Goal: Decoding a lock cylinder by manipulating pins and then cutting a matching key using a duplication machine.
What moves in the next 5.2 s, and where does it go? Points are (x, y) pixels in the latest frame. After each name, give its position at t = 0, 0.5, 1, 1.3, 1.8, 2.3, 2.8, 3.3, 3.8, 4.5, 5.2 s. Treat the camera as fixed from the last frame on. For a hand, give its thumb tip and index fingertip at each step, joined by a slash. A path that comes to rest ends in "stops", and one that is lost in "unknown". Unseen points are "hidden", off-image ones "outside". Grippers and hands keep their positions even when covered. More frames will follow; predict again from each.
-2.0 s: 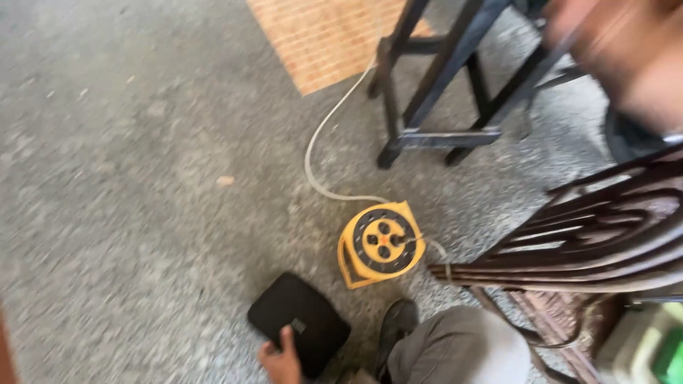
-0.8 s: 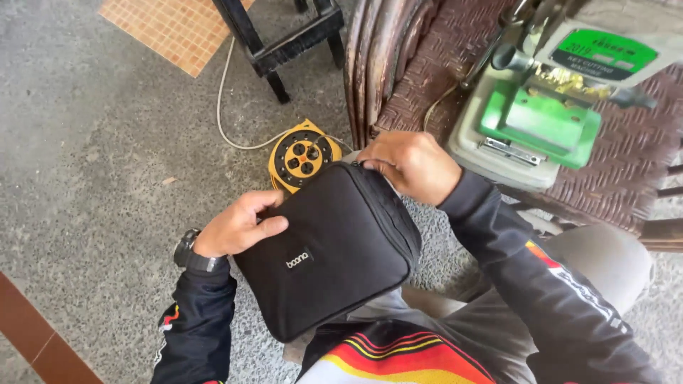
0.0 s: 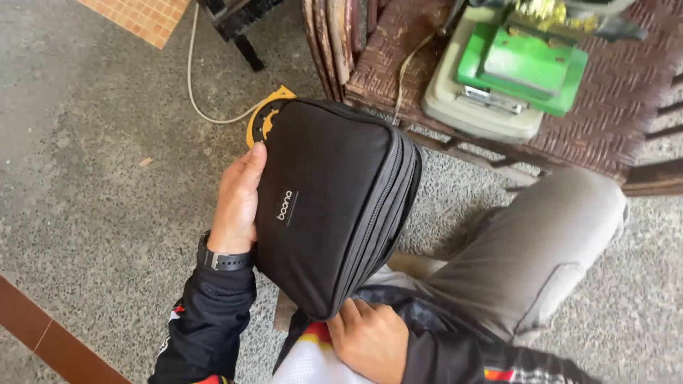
black zippered case: (333, 203) (355, 201) (403, 184) (421, 195) (419, 207) (404, 196) (439, 202) (447, 217) (445, 227) (432, 185) (445, 200)
left hand: (261, 149)/(286, 144) (307, 135)/(332, 145) (432, 284)/(388, 162) (404, 236)/(387, 146) (376, 196)/(371, 140) (370, 180)/(364, 162) (376, 295)/(348, 241) (412, 322)/(383, 301) (343, 176)/(338, 183) (377, 204)/(370, 146) (390, 200)/(373, 143)
right hand: (341, 318)/(345, 333) (392, 294)/(389, 280) (454, 236)/(473, 224) (462, 234)/(500, 191) (490, 239)/(494, 194) (451, 199)/(486, 153) (519, 200)/(529, 163) (535, 198)/(526, 208) (567, 236)/(596, 209) (526, 190)/(522, 186) (518, 250)/(519, 241)

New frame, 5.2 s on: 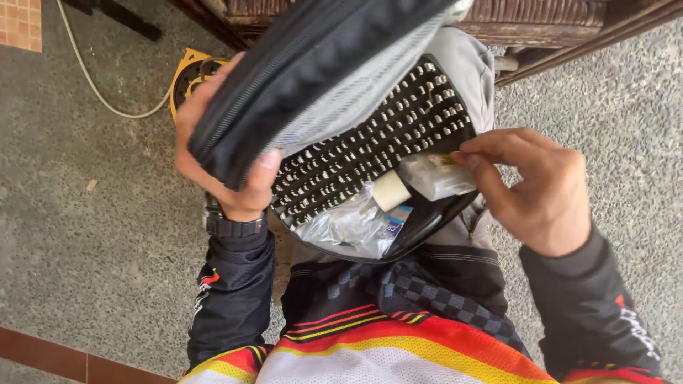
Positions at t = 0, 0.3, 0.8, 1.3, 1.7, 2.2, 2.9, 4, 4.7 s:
black zippered case: (347, 128) (343, 121) (301, 131) (341, 106) (351, 101) (373, 118) (387, 120) (385, 116) (381, 112)
metal key blade: hidden hidden hidden hidden hidden (559, 36) (534, 32) (535, 43) (500, 95)
left hand: (267, 154)/(218, 80) (272, 177)/(234, 100) (249, 201)/(233, 102) (267, 233)/(275, 134) (303, 210)/(286, 133) (309, 233)/(292, 141) (325, 215)/(292, 141) (312, 216)/(281, 138) (301, 219)/(273, 129)
right hand: (472, 156)/(470, 145) (436, 148)/(452, 140) (447, 138)/(451, 125) (455, 136)/(458, 134) (455, 139)/(480, 166) (544, 39)/(568, 53) (525, 43)/outside (555, 28)/(553, 13) (507, 100)/(498, 85)

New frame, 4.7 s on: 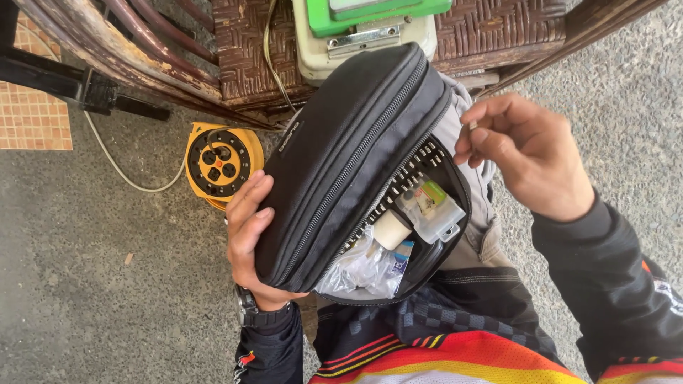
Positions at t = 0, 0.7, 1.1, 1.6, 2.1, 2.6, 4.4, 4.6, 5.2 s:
black zippered case: (361, 179) (353, 182) (357, 187) (362, 183) (364, 183) (179, 231) hidden hidden (187, 262)
metal lock cylinder: hidden hidden hidden hidden hidden hidden hidden outside (386, 30)
metal key blade: (473, 130) (483, 159) (472, 169) (477, 142) hidden hidden hidden hidden hidden
left hand: (307, 291)/(268, 214) (311, 249)/(244, 220) (320, 257)/(242, 207) (312, 283)/(240, 215) (288, 269)/(222, 202) (152, 335)/(123, 310) unknown
right hand: (481, 134)/(468, 122) (452, 178)/(455, 154) (437, 206)/(449, 141) (469, 155)/(462, 136) (453, 165)/(475, 182) (264, 184)/(246, 171) unknown

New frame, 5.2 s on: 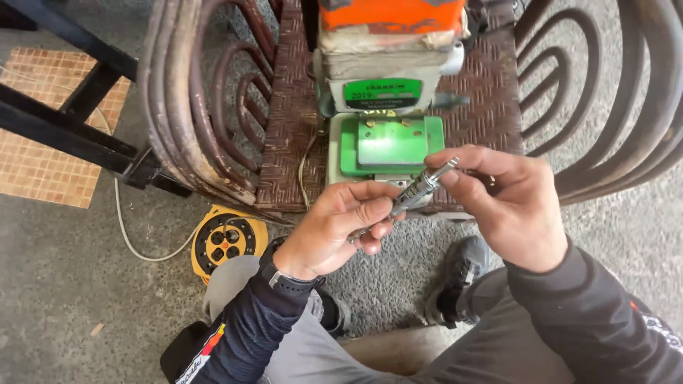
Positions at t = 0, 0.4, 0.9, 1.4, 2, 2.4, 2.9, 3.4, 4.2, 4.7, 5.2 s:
metal lock cylinder: (411, 195) (407, 187) (405, 183) (406, 184) (406, 173) (400, 168) (388, 170) (387, 175) (396, 182) (397, 186) (405, 195)
metal key blade: hidden hidden hidden hidden (436, 152) (432, 155) (416, 165) (412, 169) hidden hidden hidden
metal key blade: hidden (481, 173) (472, 165) (474, 165) (469, 161) (466, 159) (457, 172) (454, 174) hidden hidden hidden
left hand: (386, 209)/(399, 197) (386, 199)/(402, 191) (386, 195)/(400, 190) (388, 195)/(403, 188) (391, 197)/(393, 178) (381, 179)/(375, 170) (382, 177)/(376, 157) (386, 180)/(379, 161) (399, 193)/(390, 169) (400, 197)/(393, 174) (409, 204)/(404, 165)
right hand: (447, 169)/(435, 160) (437, 167)/(430, 167) (432, 160)/(426, 155) (434, 158)/(429, 150) (441, 147)/(431, 147) (437, 154)/(427, 151) (419, 169)/(413, 162) (415, 171)/(410, 169) (417, 169)/(427, 207) (417, 177)/(441, 210) (418, 185)/(437, 216)

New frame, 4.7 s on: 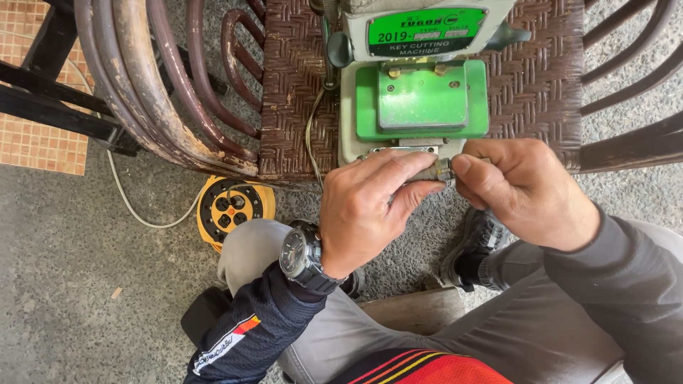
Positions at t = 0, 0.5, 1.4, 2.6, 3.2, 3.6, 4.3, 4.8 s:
metal lock cylinder: (435, 170) (446, 182) (429, 189) (427, 211) (409, 211) (408, 193) (395, 167) (395, 164)
metal key blade: hidden hidden hidden hidden (474, 160) (455, 170) (456, 137) (449, 144)
left hand: (441, 185)/(433, 157) (452, 193)/(451, 147) (438, 204)/(433, 172) (429, 227)/(431, 201) (438, 230)/(447, 203) (413, 212)/(430, 176) (399, 183)/(412, 153) (398, 179)/(412, 152)
right hand: (461, 157)/(490, 199) (462, 166)/(485, 206) (441, 175)/(466, 212) (461, 191)/(489, 223) (509, 160)/(536, 193) (488, 153)/(477, 205) (481, 124)/(431, 142) (477, 128)/(424, 151)

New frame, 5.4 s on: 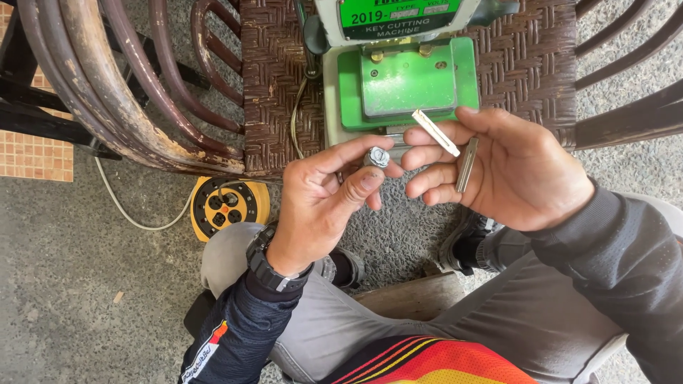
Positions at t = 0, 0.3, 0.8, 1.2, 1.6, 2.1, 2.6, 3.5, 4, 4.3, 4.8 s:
metal key blade: (435, 132) (436, 134) (435, 136) (435, 137) (435, 136) (436, 137) (425, 139) (418, 157) (424, 152) stops
metal key blade: (466, 164) (467, 165) (466, 166) (466, 167) (466, 166) (468, 166) (460, 183) (487, 160) (495, 158) (484, 156) (484, 161)
right hand: (463, 112)/(409, 143) (462, 113)/(408, 143) (460, 116)/(409, 146) (459, 117)/(409, 148) (458, 118)/(409, 148) (456, 121)/(410, 149) (437, 156)/(416, 130) (432, 183)/(417, 149) (430, 176)/(427, 141) stops

